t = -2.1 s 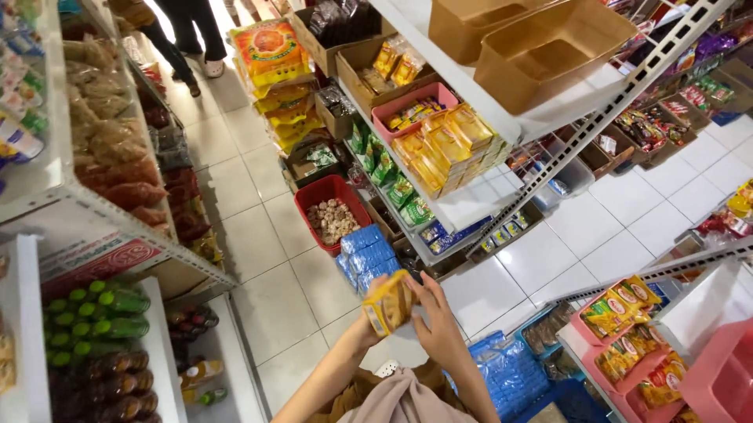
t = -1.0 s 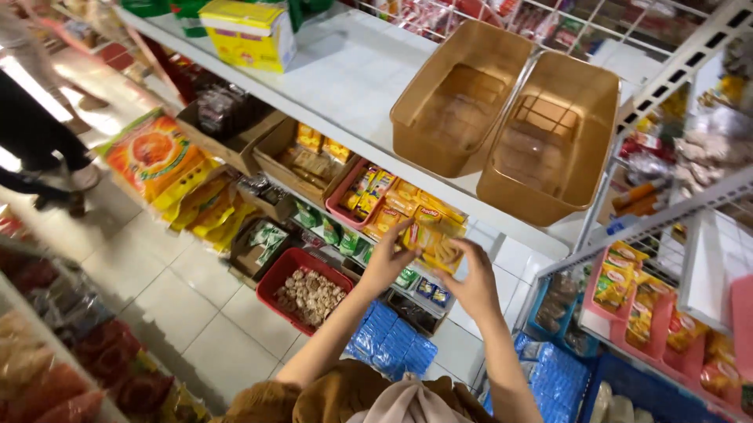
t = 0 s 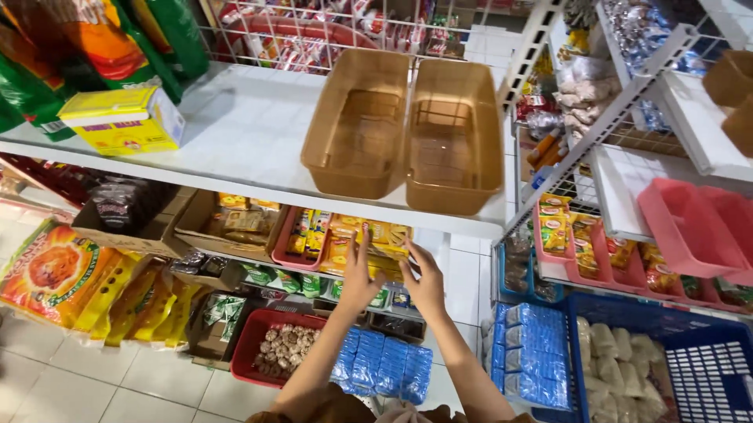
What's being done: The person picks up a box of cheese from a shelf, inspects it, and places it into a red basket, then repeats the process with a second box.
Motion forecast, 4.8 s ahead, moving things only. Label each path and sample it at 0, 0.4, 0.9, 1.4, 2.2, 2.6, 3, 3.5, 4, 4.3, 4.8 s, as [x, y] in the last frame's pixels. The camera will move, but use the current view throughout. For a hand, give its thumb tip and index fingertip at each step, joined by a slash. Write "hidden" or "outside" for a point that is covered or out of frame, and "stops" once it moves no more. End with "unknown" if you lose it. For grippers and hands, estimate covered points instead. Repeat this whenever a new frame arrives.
left hand: [380, 274]/[364, 231] [434, 347]/[420, 306] outside outside outside outside outside outside outside outside outside
right hand: [401, 263]/[407, 240] [466, 365]/[475, 333] outside outside outside outside outside unknown

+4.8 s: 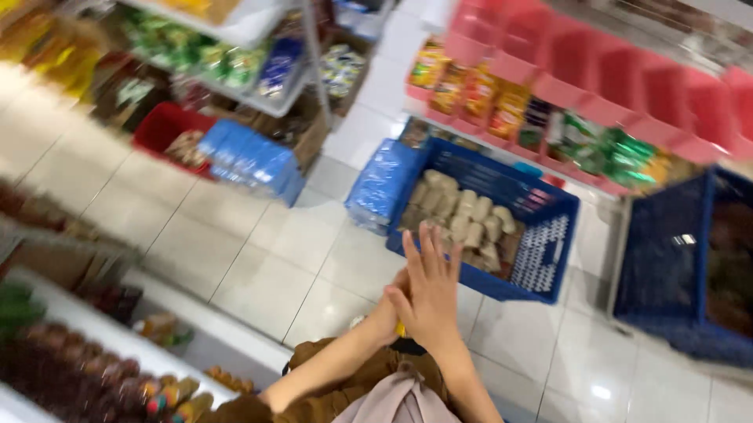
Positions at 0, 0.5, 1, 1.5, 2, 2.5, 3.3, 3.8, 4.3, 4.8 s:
yellow cheese box: [402, 320] [249, 229] [203, 127] [174, 68] [154, 6] outside outside outside outside outside
left hand: [396, 275]/[424, 263] [231, 228]/[261, 214] [198, 142]/[221, 128] [182, 100]/[177, 92] [154, 30]/[154, 15] outside outside outside [189, 14]/outside [236, 149]/[253, 130]
right hand: [394, 285]/[423, 238] [303, 256]/[295, 239] [235, 159]/[232, 124] [204, 94]/[200, 61] [187, 46]/[197, 20] outside outside outside [201, 21]/outside [240, 169]/[264, 165]

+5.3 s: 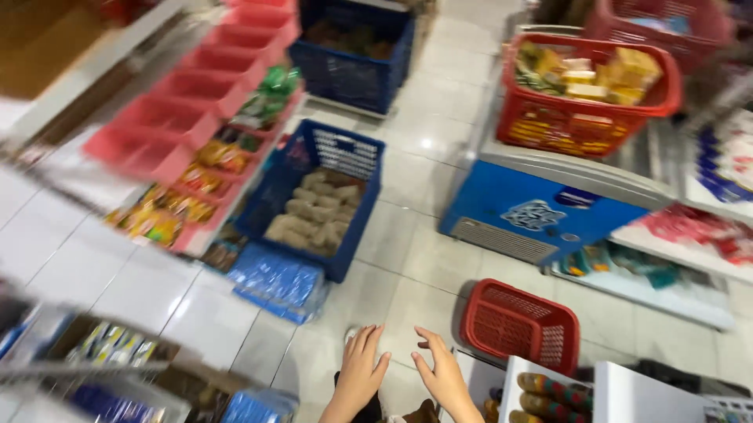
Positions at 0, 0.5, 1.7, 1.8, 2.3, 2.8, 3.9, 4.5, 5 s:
yellow cheese box: [548, 63] [548, 63] [562, 56] [559, 57] [514, 66] [430, 115] [376, 348] outside outside
left hand: [388, 355]/[380, 325] [453, 255]/[454, 235] [540, 95]/[545, 73] [538, 96]/[544, 72] [488, 82]/[506, 85] [412, 150]/[417, 141] [365, 376]/[358, 355] outside outside
right hand: [413, 355]/[417, 328] [466, 242]/[470, 224] [546, 90]/[565, 79] [542, 85]/[565, 75] [523, 91]/[523, 86] [449, 156]/[427, 124] [361, 329]/[337, 343] outside outside

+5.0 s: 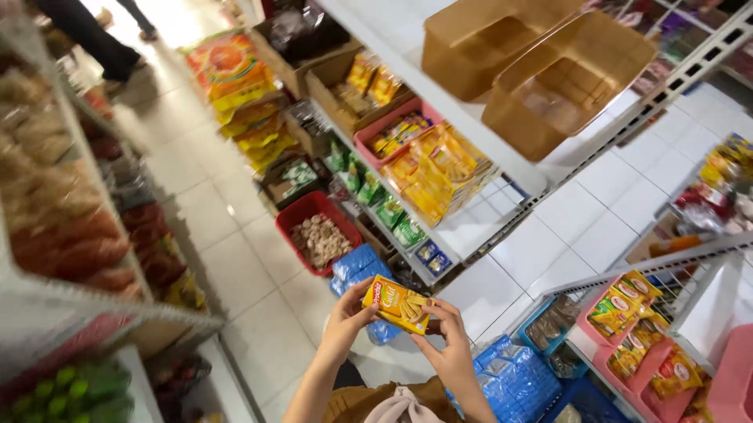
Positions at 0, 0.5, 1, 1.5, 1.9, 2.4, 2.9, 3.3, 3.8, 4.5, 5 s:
yellow cheese box: [398, 304] [431, 197] [449, 164] [450, 171] [453, 155] stops
left hand: [375, 306]/[374, 278] [403, 194]/[409, 172] [422, 182]/[440, 148] [427, 181]/[441, 140] [426, 232]/[432, 189] outside outside outside outside unknown
right hand: [415, 334]/[425, 306] [431, 220]/[449, 202] [453, 184]/[467, 174] [444, 194]/[475, 179] [434, 280]/[465, 266] outside outside outside outside unknown

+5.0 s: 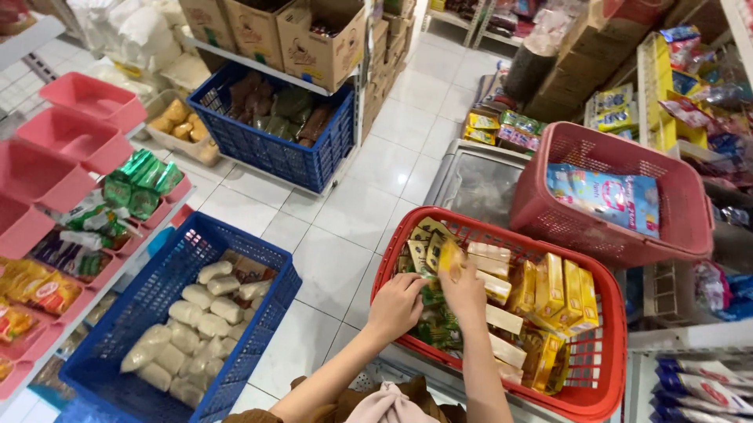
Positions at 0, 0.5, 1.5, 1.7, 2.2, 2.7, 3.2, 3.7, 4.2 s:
yellow cheese box: [451, 258] [283, 329] outside outside outside outside hidden hidden hidden
left hand: [420, 298]/[426, 282] [274, 312]/[310, 298] outside outside outside outside outside unknown
right hand: [445, 272]/[465, 265] [296, 373]/[300, 324] outside outside unknown

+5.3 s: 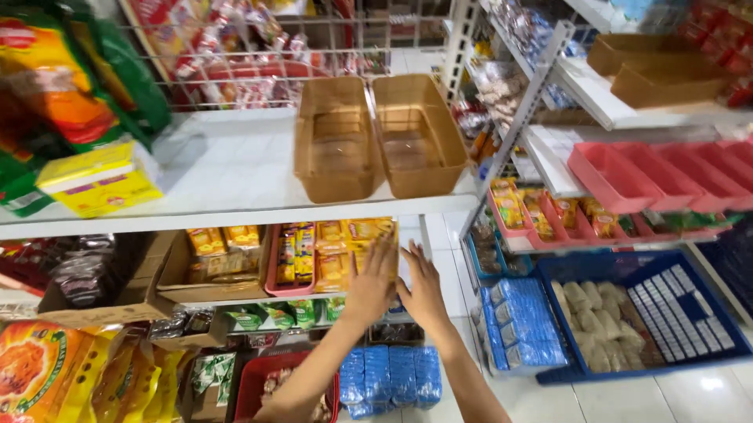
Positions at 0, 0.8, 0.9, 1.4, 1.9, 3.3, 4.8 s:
left hand: [394, 286]/[389, 244] [592, 414]/[602, 376] outside/[643, 392] outside outside outside outside
right hand: [398, 279]/[404, 250] outside outside outside outside outside outside

